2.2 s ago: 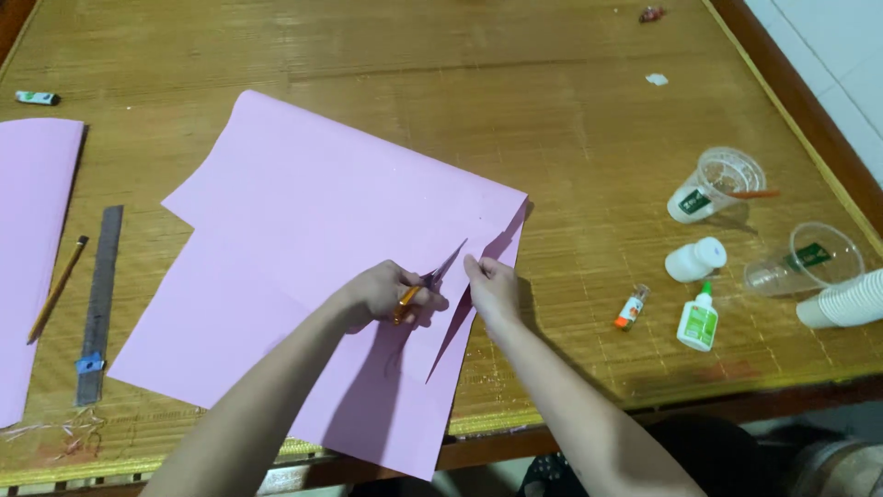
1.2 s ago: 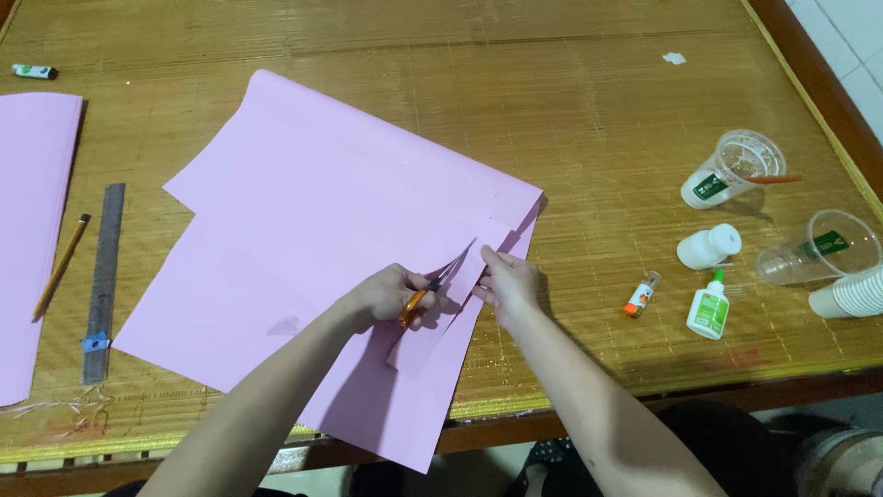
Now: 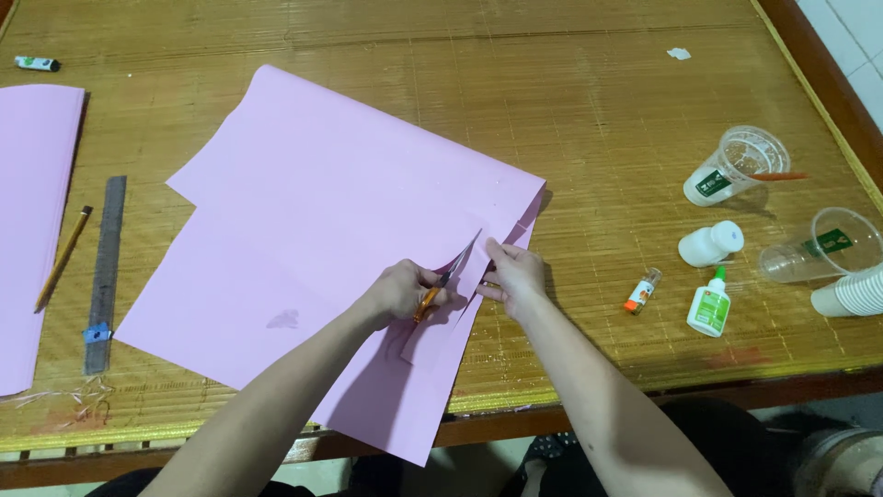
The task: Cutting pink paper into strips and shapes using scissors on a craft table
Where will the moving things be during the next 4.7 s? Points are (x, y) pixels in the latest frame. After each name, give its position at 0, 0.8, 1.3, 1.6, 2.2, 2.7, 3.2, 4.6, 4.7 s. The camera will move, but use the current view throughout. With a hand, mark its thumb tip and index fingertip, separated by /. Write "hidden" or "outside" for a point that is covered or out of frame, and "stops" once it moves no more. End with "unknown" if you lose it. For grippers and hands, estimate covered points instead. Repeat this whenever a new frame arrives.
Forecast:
orange-handled scissors: (440, 284) (448, 279) (453, 275) (457, 272) (462, 265) (449, 268) (437, 264) (409, 277) (413, 275)
large pink paper sheet with notched edge: (334, 246) (332, 247) (331, 247) (333, 248) (334, 248) (330, 247) (327, 251) (307, 248) (308, 245)
left hand: (457, 303)/(455, 299) (463, 298)/(457, 292) (468, 290)/(462, 289) (472, 286)/(466, 287) (478, 283)/(479, 279) (468, 283)/(463, 288) (457, 281)/(445, 287) (420, 298)/(412, 298) (421, 298)/(413, 297)
right hand: (491, 239)/(489, 250) (493, 239)/(490, 249) (496, 240)/(494, 249) (496, 238)/(496, 246) (499, 231)/(503, 240) (483, 235)/(488, 241) (471, 240)/(473, 247) (476, 248)/(495, 262) (480, 248)/(497, 258)

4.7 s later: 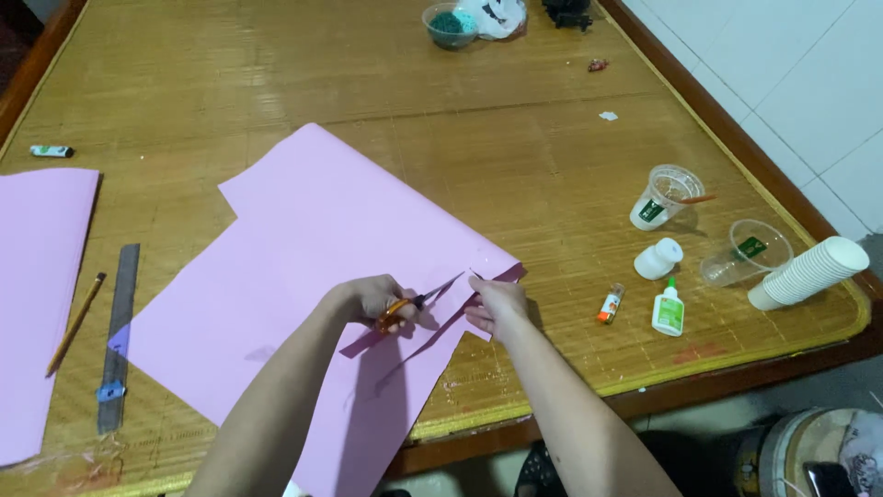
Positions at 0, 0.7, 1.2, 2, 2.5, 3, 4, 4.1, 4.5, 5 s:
orange-handled scissors: (413, 302) (422, 307) (425, 306) (429, 305) (432, 304) (431, 303) (334, 309) stops
pink paper strip: hidden hidden hidden hidden hidden (456, 312) (433, 317) (426, 308) (461, 278) (472, 273)
left hand: (421, 321)/(414, 322) (423, 326)/(425, 325) (436, 332)/(434, 329) (440, 329)/(442, 325) (447, 327)/(447, 321) (436, 326)/(443, 321) (416, 232)/(449, 285) (428, 247)/(442, 278) (451, 307)/(437, 318) (400, 322)/(401, 320)
right hand: (468, 274)/(483, 284) (478, 278)/(485, 286) (481, 273)/(482, 281) (482, 272)/(482, 278) (482, 272)/(483, 278) (490, 281)/(492, 286) (474, 265)/(469, 254) (476, 277)/(467, 273) (498, 216)/(439, 226) (521, 222)/(521, 182)

